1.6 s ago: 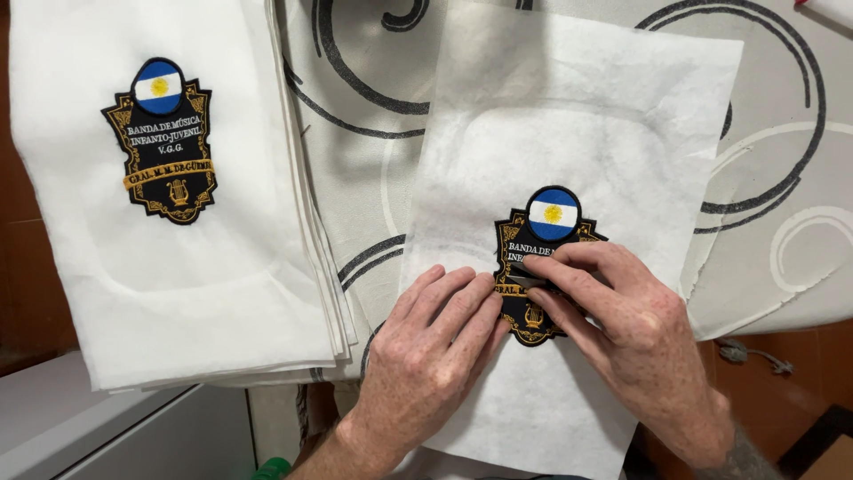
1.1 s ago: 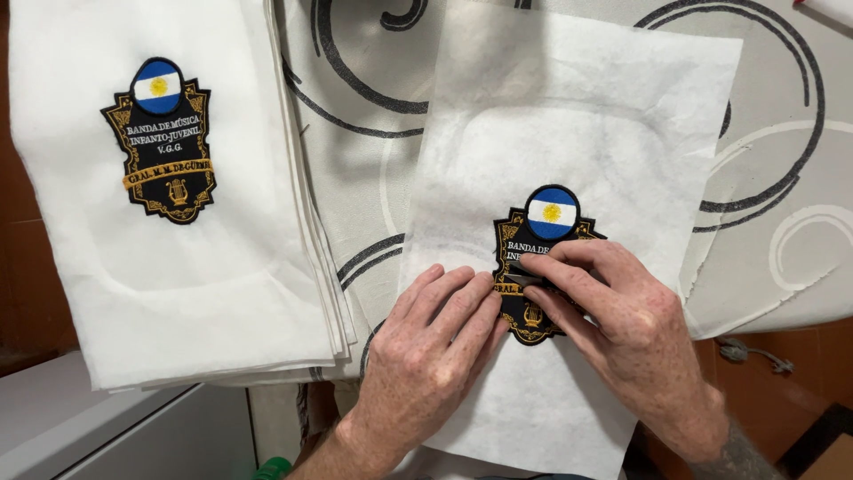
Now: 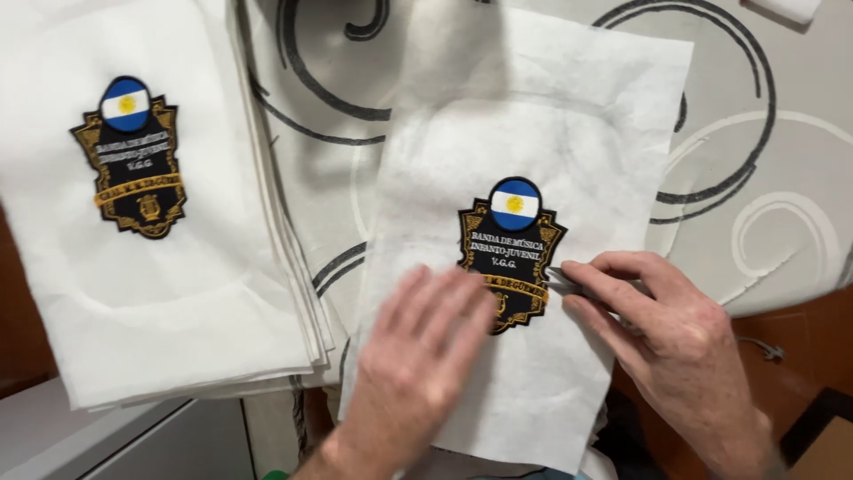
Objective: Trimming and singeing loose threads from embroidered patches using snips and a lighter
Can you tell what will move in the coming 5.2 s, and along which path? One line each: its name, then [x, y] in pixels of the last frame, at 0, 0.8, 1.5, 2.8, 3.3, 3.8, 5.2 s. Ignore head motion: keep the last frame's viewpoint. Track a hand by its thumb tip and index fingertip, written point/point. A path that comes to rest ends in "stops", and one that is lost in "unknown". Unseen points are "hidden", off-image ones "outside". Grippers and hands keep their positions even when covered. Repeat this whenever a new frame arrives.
white backing sheet with embroidered patch: [517, 229] [517, 225] [518, 225] [490, 207] [491, 207] [496, 206] [499, 205]
left hand: [495, 338]/[496, 297] [539, 345]/[545, 301] [540, 345]/[548, 299] [549, 345]/[551, 284] [549, 344]/[553, 285] [542, 340]/[550, 288] [540, 338]/[550, 290]

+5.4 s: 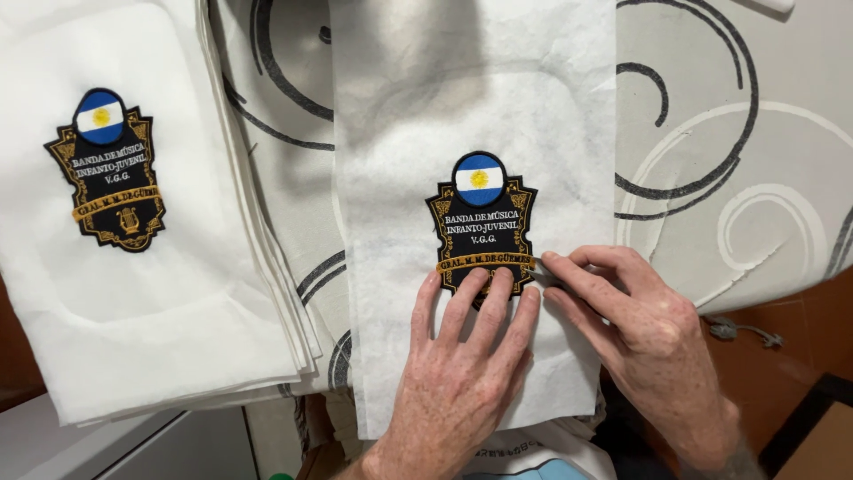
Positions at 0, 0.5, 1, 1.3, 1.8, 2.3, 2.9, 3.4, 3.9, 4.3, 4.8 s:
white backing sheet with embroidered patch: [478, 207] [481, 208] [479, 195] [476, 193] stops
metal thread snips: [565, 284] [562, 285] [580, 317] [521, 313] [517, 294] [510, 290] [543, 318] [541, 317] [537, 321] [527, 318] [516, 318]
left hand: [526, 339]/[533, 290] [526, 339]/[533, 291] [522, 341]/[507, 315] [507, 353]/[495, 322] [497, 351]/[489, 321] [498, 349]/[491, 321] [498, 342]/[485, 316] [466, 290]/[472, 282] stops
right hand: [559, 299]/[548, 255] [554, 294]/[546, 252] [545, 313]/[550, 270] [515, 313]/[507, 274] [509, 301]/[494, 264] [505, 298]/[488, 263] [523, 318]/[520, 275] [517, 311]/[523, 273] [510, 306]/[512, 267] [509, 306]/[507, 272] [506, 325]/[501, 288]

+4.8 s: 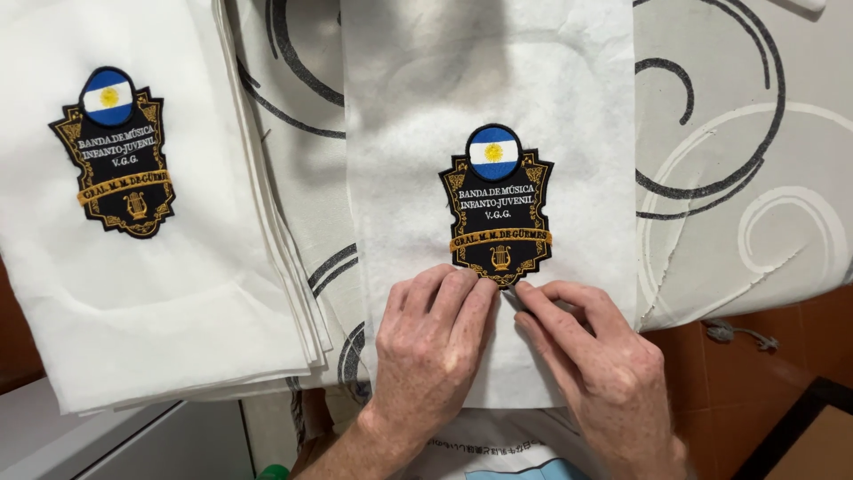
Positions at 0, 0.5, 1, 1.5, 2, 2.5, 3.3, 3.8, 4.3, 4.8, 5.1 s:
metal thread snips: [536, 317] [538, 320] [539, 314] [556, 314] [550, 317] [545, 318] [562, 311] [577, 305] [602, 330] [588, 290] [587, 292]
left hand: [487, 288]/[489, 281] [499, 283]/[491, 277] [501, 285]/[492, 278] [502, 296]/[502, 277] [508, 284]/[512, 275] [507, 278]/[505, 274] [463, 220]/[452, 217] outside outside [531, 316]/[535, 284] [541, 261]/[528, 245]
right hand: [525, 324]/[521, 287] [530, 317]/[520, 281] [526, 317]/[521, 280] [548, 323]/[548, 281] [542, 326]/[549, 283] [538, 316]/[540, 283] [546, 330]/[550, 290] [555, 322]/[556, 295] [574, 334]/[588, 307] [564, 296]/[573, 255] [568, 296]/[572, 259]

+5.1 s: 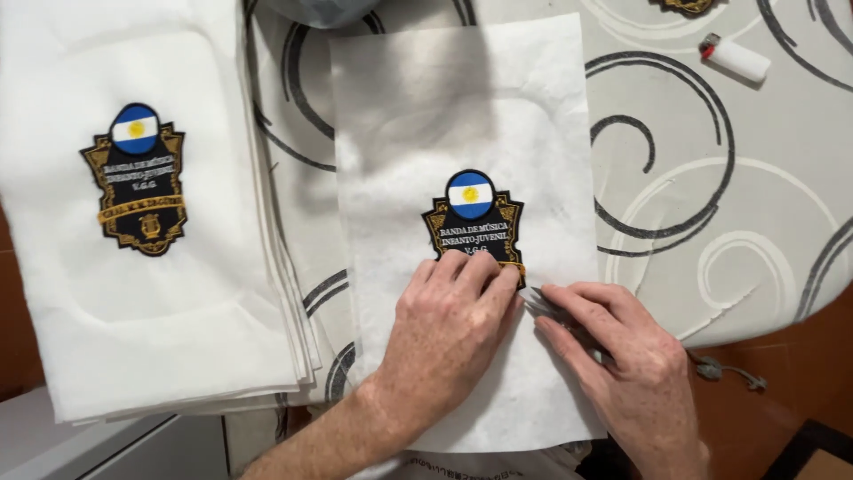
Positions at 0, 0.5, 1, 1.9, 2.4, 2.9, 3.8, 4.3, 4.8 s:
white backing sheet with embroidered patch: [471, 221] [469, 224] [472, 225] [478, 235] [478, 235] [474, 256] [450, 275] [383, 281] [372, 278]
metal thread snips: [566, 321] [572, 325] [570, 317] [606, 327] [596, 309] [617, 275] [689, 230] stops
white lighter with red button: [736, 57] [736, 57] [736, 57] [736, 57] [736, 57] [736, 57] [749, 51] [571, 291] [460, 306]
left hand: [520, 290]/[508, 275] [524, 289]/[514, 284] [514, 279]/[514, 279] outside [459, 190]/[457, 181] [456, 266]/[386, 194] [373, 323]/[398, 312] [360, 380]/[357, 450] [373, 380]/[379, 446]
right hand: [544, 324]/[547, 289] [550, 325]/[554, 287] [547, 312]/[546, 280] [576, 331]/[584, 290] [556, 316]/[565, 270] [590, 289]/[596, 241] [729, 71]/[731, 40] [542, 278]/[543, 284] [465, 316]/[477, 312]

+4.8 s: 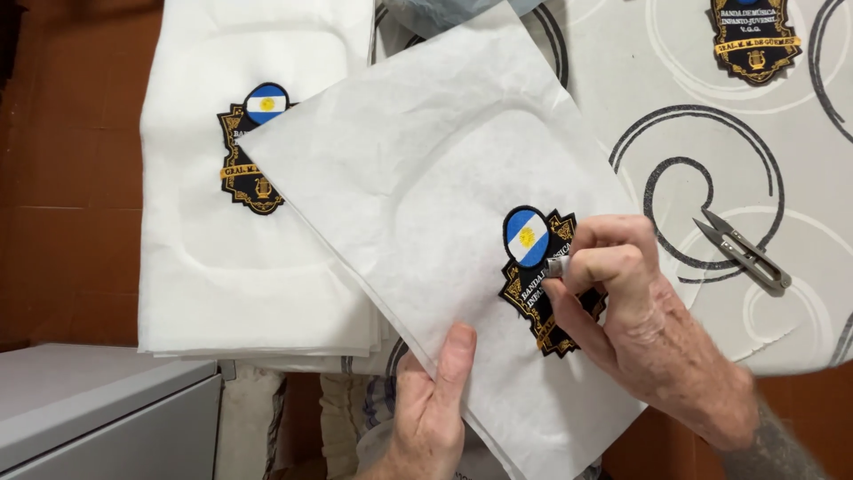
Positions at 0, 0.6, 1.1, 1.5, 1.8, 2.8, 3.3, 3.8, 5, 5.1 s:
white backing sheet with embroidered patch: [486, 240] [487, 232] [490, 231] [490, 230] [495, 230] [506, 229] [508, 225] [502, 226] [493, 219] [491, 219]
white lighter with red button: [570, 268] [611, 260] [566, 269] [618, 277] [623, 306] [577, 278] [648, 234] [621, 235] [645, 267] [645, 266]
left hand: [468, 332]/[462, 394] [471, 357]/[477, 356] [480, 327]/[499, 308] [476, 353]/[495, 316] [473, 332]/[460, 405] [487, 337]/[476, 295] [494, 334]/[483, 280] [489, 340]/[456, 296] [483, 334]/[472, 291] [482, 335]/[474, 297]
right hand: [558, 287]/[580, 277] [581, 260]/[615, 266] [556, 293]/[578, 285] [559, 299]/[581, 254] [551, 313]/[552, 275] [561, 296]/[591, 301] [625, 260]/[652, 261] [602, 251]/[630, 262] [621, 285]/[649, 289] [622, 285]/[648, 288]

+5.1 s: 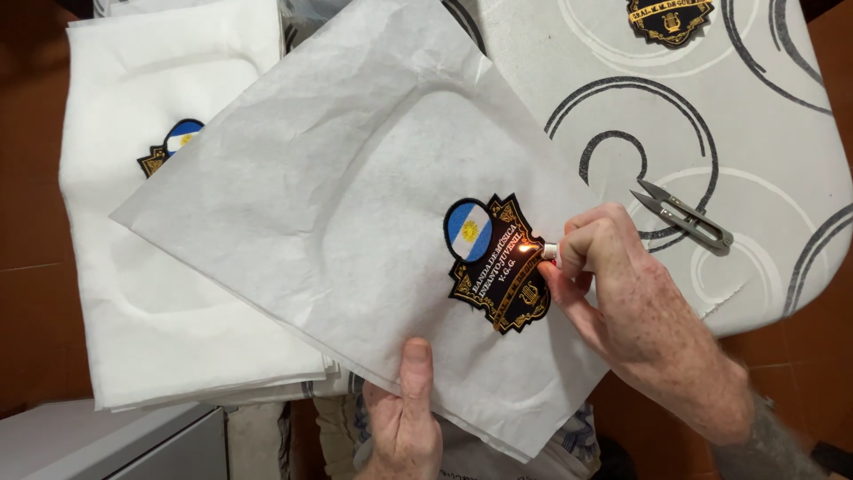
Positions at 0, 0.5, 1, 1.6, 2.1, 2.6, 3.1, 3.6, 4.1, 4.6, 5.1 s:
white backing sheet with embroidered patch: [411, 227] [409, 227] [404, 227] [403, 227] [389, 222] [387, 225] [387, 225] [387, 225] [403, 221] [429, 228] [465, 246]
white lighter with red button: [561, 252] [564, 282] [535, 305] [530, 309] [599, 309] [561, 311] [575, 281] [573, 258] [721, 235] [757, 206] [749, 200]
left hand: [418, 344]/[415, 304] [417, 346]/[399, 300] [417, 348]/[417, 366] [416, 347]/[404, 298] [408, 349]/[386, 306] [410, 354]/[380, 311] [414, 362]/[382, 317] [401, 387]/[407, 358] [388, 362]/[395, 356] [370, 331]/[368, 321] [381, 321]/[396, 302]
right hand: [552, 272]/[573, 271] [547, 303]/[575, 307] [537, 327]/[553, 329] [518, 328]/[547, 318] [570, 309]/[602, 326] [549, 330]/[573, 331] [563, 297]/[593, 304] [562, 275]/[588, 283] [681, 240]/[710, 228] [727, 198]/[737, 198] [698, 234]/[710, 220]

